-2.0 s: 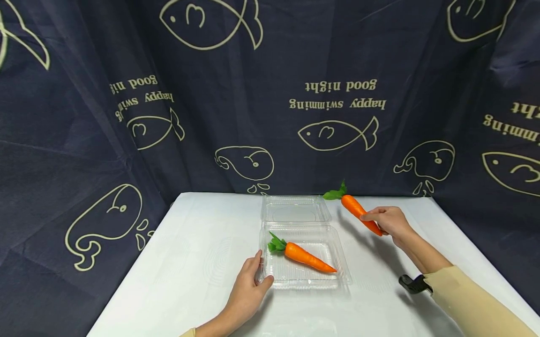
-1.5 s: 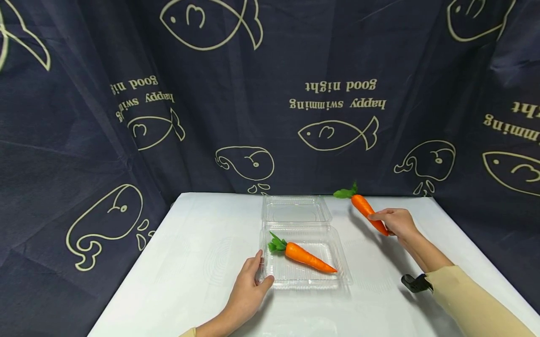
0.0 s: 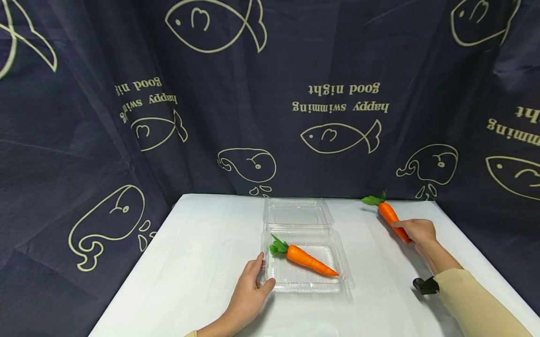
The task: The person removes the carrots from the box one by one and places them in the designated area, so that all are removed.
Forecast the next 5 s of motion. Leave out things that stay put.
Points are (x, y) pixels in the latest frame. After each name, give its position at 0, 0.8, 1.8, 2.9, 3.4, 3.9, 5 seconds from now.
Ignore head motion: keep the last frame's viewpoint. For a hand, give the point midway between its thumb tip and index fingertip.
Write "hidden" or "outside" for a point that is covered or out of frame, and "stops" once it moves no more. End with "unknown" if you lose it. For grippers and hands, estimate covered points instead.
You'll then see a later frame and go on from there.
orange carrot with green leaves: (392, 219) (400, 223) stops
right hand: (401, 228) (411, 232) (411, 234) (413, 231) (412, 232) (412, 229) (385, 219)

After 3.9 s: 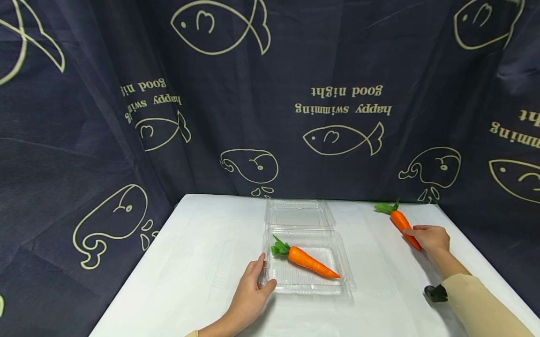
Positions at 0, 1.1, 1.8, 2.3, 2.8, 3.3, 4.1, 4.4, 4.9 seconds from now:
right hand: (415, 232) (387, 222) (370, 222) (360, 223) (349, 226) (339, 229) (321, 235) (314, 238) (306, 243)

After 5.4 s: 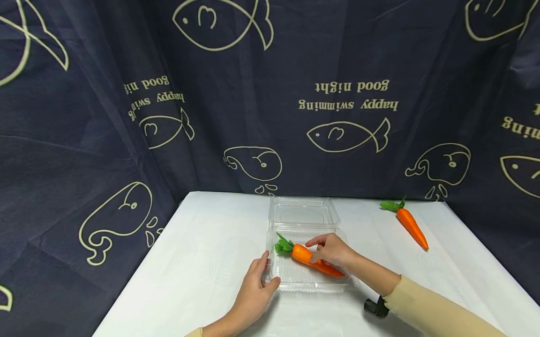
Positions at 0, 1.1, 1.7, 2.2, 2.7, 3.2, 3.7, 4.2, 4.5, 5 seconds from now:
orange carrot with green leaves: (312, 259) (300, 258) (299, 258) (296, 257) (296, 256) (296, 256) (296, 256) (297, 255) (297, 254) (301, 250)

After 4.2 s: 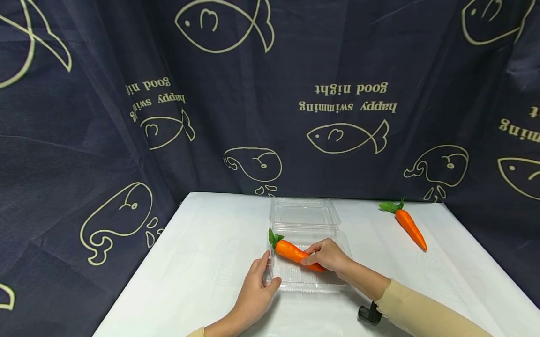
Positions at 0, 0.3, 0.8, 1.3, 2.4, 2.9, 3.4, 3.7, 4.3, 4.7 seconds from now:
orange carrot with green leaves: (297, 256) (297, 254) (301, 250) (304, 246) (317, 234) (324, 232) (333, 227) (338, 226) (344, 223) (351, 222)
right hand: (303, 263) (304, 262) (307, 259) (311, 254) (324, 242) (331, 239) (340, 235) (345, 234) (351, 231) (358, 230)

